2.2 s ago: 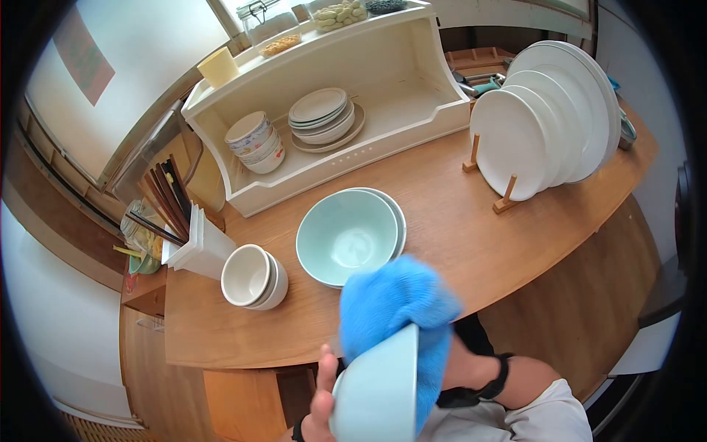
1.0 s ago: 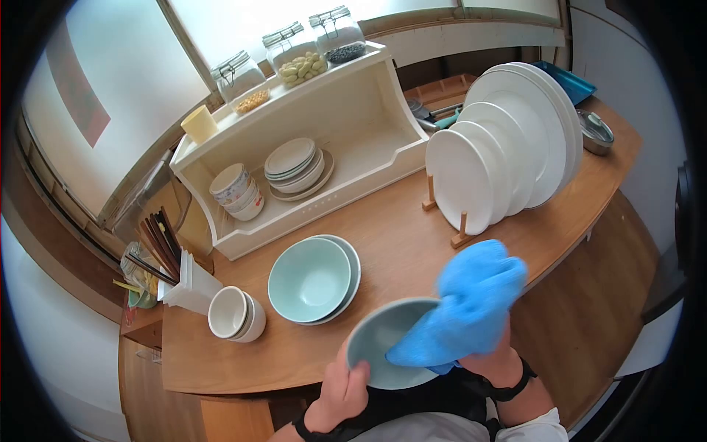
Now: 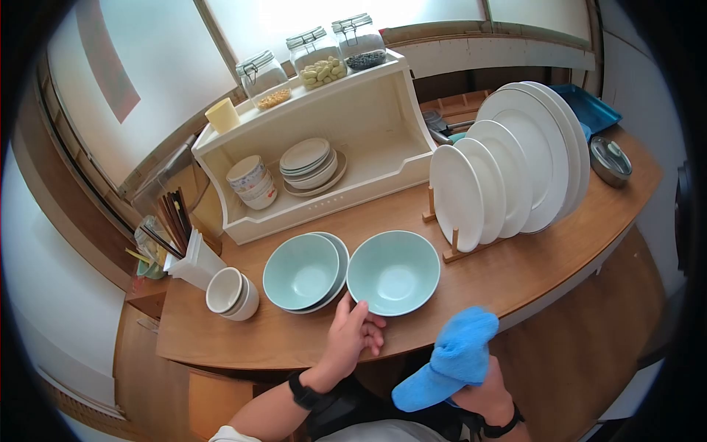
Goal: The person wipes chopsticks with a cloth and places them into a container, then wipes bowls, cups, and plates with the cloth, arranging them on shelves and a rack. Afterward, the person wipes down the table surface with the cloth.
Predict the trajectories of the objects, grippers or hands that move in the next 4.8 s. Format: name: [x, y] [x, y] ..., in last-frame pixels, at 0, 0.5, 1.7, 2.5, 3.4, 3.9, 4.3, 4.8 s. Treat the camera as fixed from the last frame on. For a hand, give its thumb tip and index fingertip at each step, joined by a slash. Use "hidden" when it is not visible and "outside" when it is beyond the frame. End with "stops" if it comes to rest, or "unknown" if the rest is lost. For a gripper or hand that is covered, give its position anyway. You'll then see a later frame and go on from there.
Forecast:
blue cloth: [455, 356] [319, 373] [291, 388] [380, 399] [359, 377] [327, 377] [331, 349] [285, 339]
light teal bowl: [300, 271] [300, 271] [300, 271] [302, 272] [249, 263] [274, 392] [282, 398] [253, 381]
left hand: [363, 306]/[364, 296] [291, 390]/[300, 372] [286, 382]/[263, 354] [281, 263]/[268, 255] [222, 263]/[214, 262] [261, 422]/[241, 380] [263, 440]/outside [243, 405]/[235, 354]
right hand: [440, 382]/[442, 357] [335, 411]/[334, 367] [325, 438]/[308, 399] [370, 379]/[376, 385] [347, 355]/[353, 363] [301, 372]/[299, 355] [300, 379]/[305, 333] [286, 370]/[307, 284]

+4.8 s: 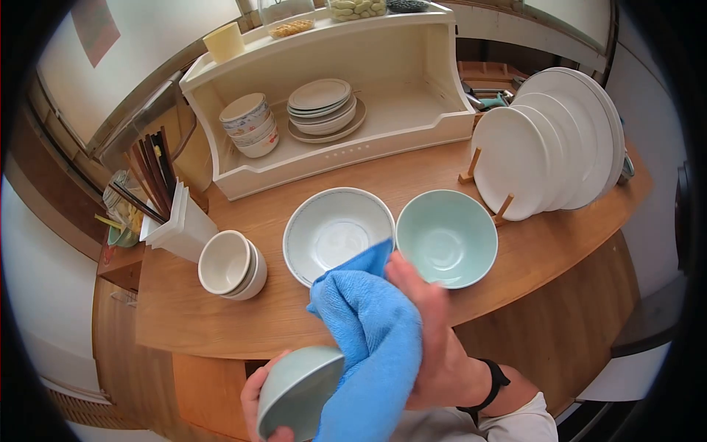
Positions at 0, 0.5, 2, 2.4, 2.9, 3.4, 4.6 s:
blue cloth: [370, 343] [335, 370] [329, 349] [331, 370] [319, 348] [319, 363] [357, 416]
light teal bowl: [298, 393] [295, 411] hidden [265, 401] [264, 392] [261, 350] [328, 382]
left hand: [300, 433]/[262, 357] outside/[225, 384] unknown
right hand: [355, 378]/[420, 262] [324, 390]/[313, 319] [307, 401]/[300, 333] [317, 382]/[305, 336] [336, 372]/[323, 332] [337, 392]/[322, 356] [331, 399]/[315, 373]

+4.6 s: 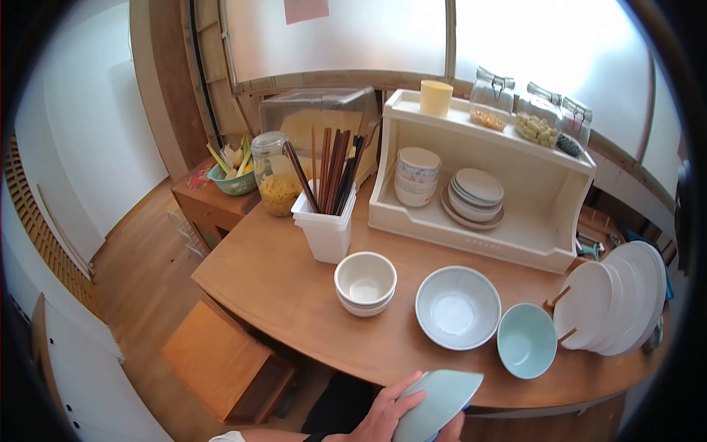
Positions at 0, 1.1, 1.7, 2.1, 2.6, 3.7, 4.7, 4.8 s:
blue cloth: [433, 438] [491, 375] [489, 374] [500, 389] [500, 384] [486, 381] [483, 393] [511, 389]
light teal bowl: [437, 403] [437, 395] [447, 412] [429, 411] [439, 411] [422, 412] [390, 381] [399, 374]
left hand: outside/[417, 386] outside/[414, 386] outside/[413, 396] outside/[423, 393] outside/[413, 397] outside/[406, 378] [357, 391]/[377, 364] [357, 379]/[380, 358]
right hand: [415, 420]/[425, 395] [487, 387]/[492, 348] [484, 382]/[484, 370] [467, 408]/[492, 378] [498, 403]/[474, 373] [475, 415]/[490, 380] [461, 430]/[477, 404] [493, 417]/[529, 381]

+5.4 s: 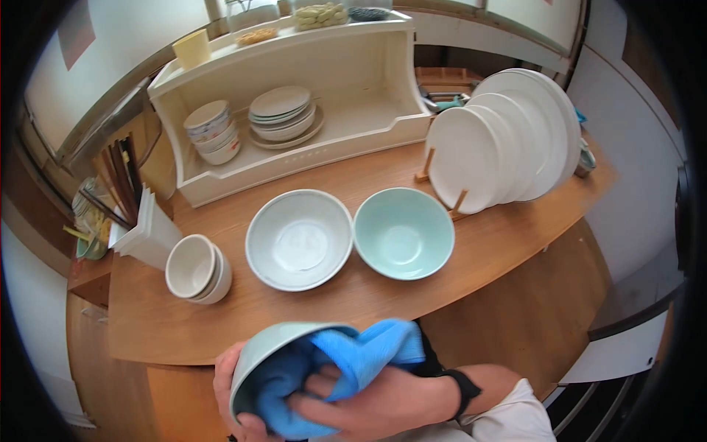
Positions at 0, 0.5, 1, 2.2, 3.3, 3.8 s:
blue cloth: [331, 365] [335, 367] [433, 346] [449, 351] [419, 356] [392, 373]
light teal bowl: [282, 359] [282, 358] [333, 263] [413, 225] [413, 233] [413, 233]
left hand: [247, 419]/[235, 341] [232, 406]/[232, 338] [242, 257]/[266, 231] [380, 198]/[367, 194] [292, 310]/[288, 298] [282, 277]/[291, 272]
right hand: [335, 410]/[305, 394] [315, 418]/[299, 408] [430, 385]/[409, 359] [451, 367]/[442, 342] [439, 367]/[424, 343] [417, 383]/[398, 362]

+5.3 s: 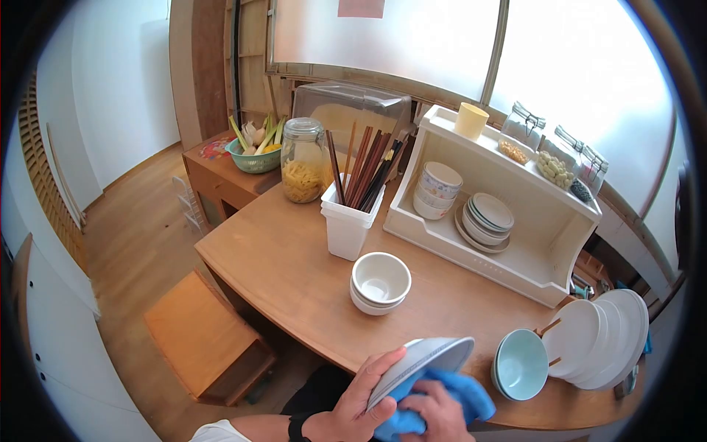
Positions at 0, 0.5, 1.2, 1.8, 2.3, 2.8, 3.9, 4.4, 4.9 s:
blue cloth: [447, 396] [446, 408] [481, 388] [461, 397] [459, 395] [441, 412] [430, 410] [470, 416] [456, 374]
large white bowl with blue pattern: [420, 365] [436, 373] [450, 389] [446, 404] [450, 384] [457, 387] [452, 380] [434, 386] [415, 370]
left hand: [391, 402]/[396, 353] [411, 414]/[413, 359] [404, 416]/[411, 357] [400, 424]/[424, 375] [386, 438]/[387, 385] [396, 428]/[390, 370] [391, 420]/[380, 350] [360, 411]/[367, 349] [361, 390]/[378, 350]
right hand: [409, 422]/[409, 401] [409, 418]/[418, 403] [458, 409]/[495, 395] [463, 402]/[482, 363] [442, 401]/[459, 370] [441, 394]/[442, 368] [410, 407]/[432, 381] [467, 394]/[460, 379] [437, 410]/[466, 384]

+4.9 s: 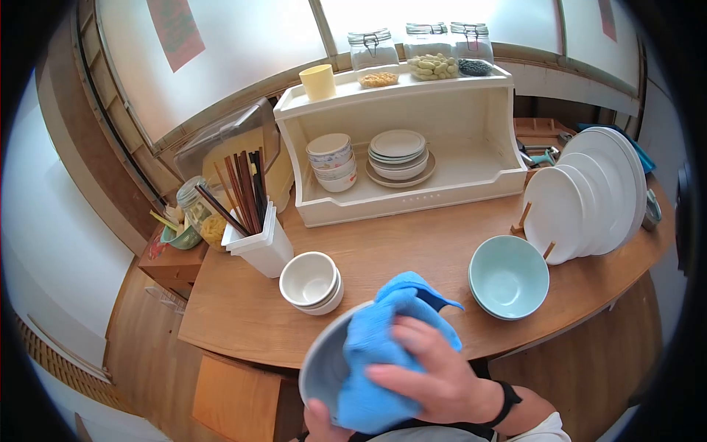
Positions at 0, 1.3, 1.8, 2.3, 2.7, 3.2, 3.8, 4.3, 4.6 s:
blue cloth: [384, 351] [392, 341] [459, 323] [441, 360] [431, 347] [423, 376] [544, 362] [569, 301] [566, 293]
large white bowl with blue pattern: [337, 365] [380, 337] [343, 354] [361, 384] [359, 372] [352, 372] [408, 333] [419, 314] [417, 309]
left hand: [306, 399]/[326, 350] [339, 405]/[307, 342] [297, 404]/[310, 348] [343, 441]/[319, 366] [312, 292]/[303, 262] [320, 385]/[292, 350] [357, 349]/[363, 327] [380, 319]/[394, 319] [380, 311]/[392, 313]
right hand: [397, 390]/[386, 366] [379, 361]/[369, 332] [410, 347]/[415, 286] [433, 378]/[450, 353] [393, 358]/[399, 338] [394, 384]/[407, 361] [535, 362]/[569, 328] [583, 296]/[574, 270] [583, 287]/[574, 265]

